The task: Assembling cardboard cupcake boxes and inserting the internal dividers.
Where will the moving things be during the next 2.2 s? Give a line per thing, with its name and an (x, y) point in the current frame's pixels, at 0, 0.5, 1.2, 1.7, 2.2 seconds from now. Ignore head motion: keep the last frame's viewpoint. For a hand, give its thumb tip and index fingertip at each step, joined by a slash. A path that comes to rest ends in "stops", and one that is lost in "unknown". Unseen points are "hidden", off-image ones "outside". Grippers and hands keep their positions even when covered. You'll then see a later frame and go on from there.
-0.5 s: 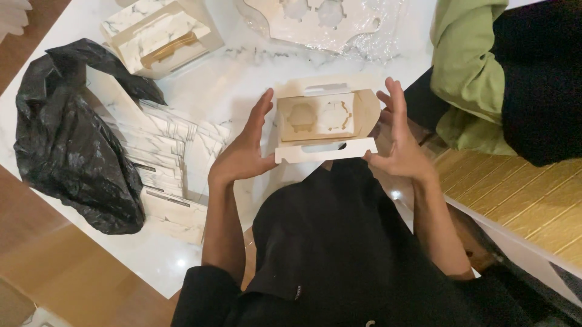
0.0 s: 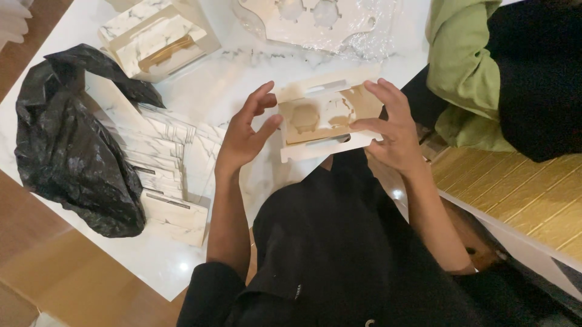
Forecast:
marble-patterned cupcake box with divider: (328, 116) (325, 123) (329, 123) (337, 123) (340, 121)
left hand: (279, 119)/(272, 84) (273, 131)/(299, 119) (277, 140)/(303, 132) (322, 136)/(317, 130) (323, 136)/(315, 127)
right hand: (350, 135)/(350, 129) (357, 128)/(356, 126) (347, 123)/(358, 119) (347, 127)/(351, 129) (352, 130)/(347, 131)

